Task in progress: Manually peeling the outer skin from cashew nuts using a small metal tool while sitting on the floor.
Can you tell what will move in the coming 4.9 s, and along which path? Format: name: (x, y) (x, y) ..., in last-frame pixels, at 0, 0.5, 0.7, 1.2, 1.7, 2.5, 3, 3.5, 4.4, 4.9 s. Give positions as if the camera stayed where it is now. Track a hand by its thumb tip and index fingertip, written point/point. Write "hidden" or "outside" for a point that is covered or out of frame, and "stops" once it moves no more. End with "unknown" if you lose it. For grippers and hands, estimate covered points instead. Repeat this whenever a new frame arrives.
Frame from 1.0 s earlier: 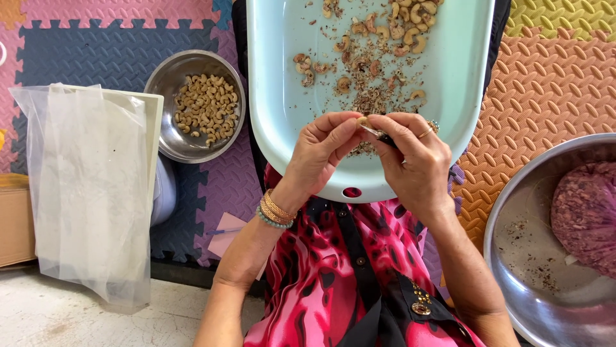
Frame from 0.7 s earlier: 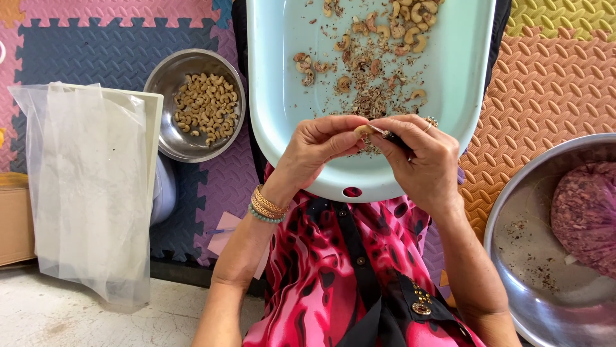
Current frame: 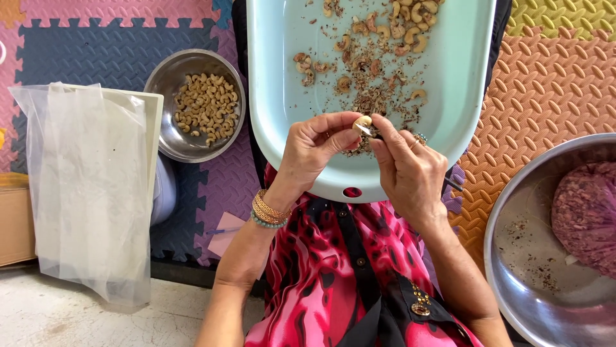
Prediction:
pale cashew nut: (363, 122) (361, 123) (359, 124) (359, 124) (367, 128) (368, 132) (370, 141) (360, 131) stops
small black-handled peeling knife: (393, 145) (390, 145) (389, 146) (390, 141) (398, 136) (402, 137) (406, 145) (399, 154) stops
left hand: (356, 134)/(357, 115) (356, 132)/(357, 116) (354, 133)/(356, 117) (353, 132)/(356, 117) (356, 132)/(361, 123) (364, 142)/(367, 118) (366, 148)/(370, 125) (353, 135)/(360, 117) stops
right hand: (378, 139)/(373, 115) (372, 141)/(370, 116) (371, 141)/(367, 117) (378, 132)/(368, 117) (379, 130)/(377, 126) (378, 126)/(378, 122) (376, 132)/(378, 127) (386, 147)/(379, 138) (381, 146)/(376, 139) (377, 147)/(374, 139)

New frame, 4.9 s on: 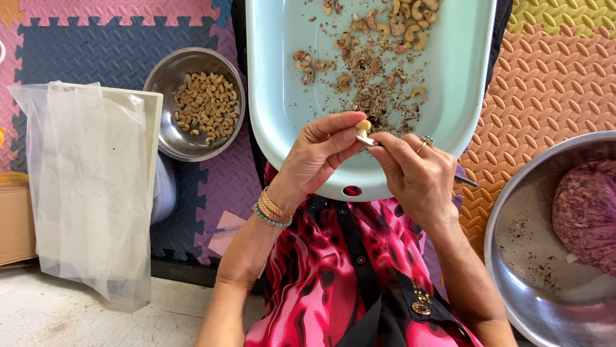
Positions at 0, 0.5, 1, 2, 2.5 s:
small black-handled peeling knife: (395, 150) (395, 148) (394, 142) (395, 140) (403, 140)
right hand: (376, 146)/(373, 137) (377, 142)/(373, 135) (380, 137)/(374, 127) (382, 135)/(378, 119) (372, 133)/(372, 120)

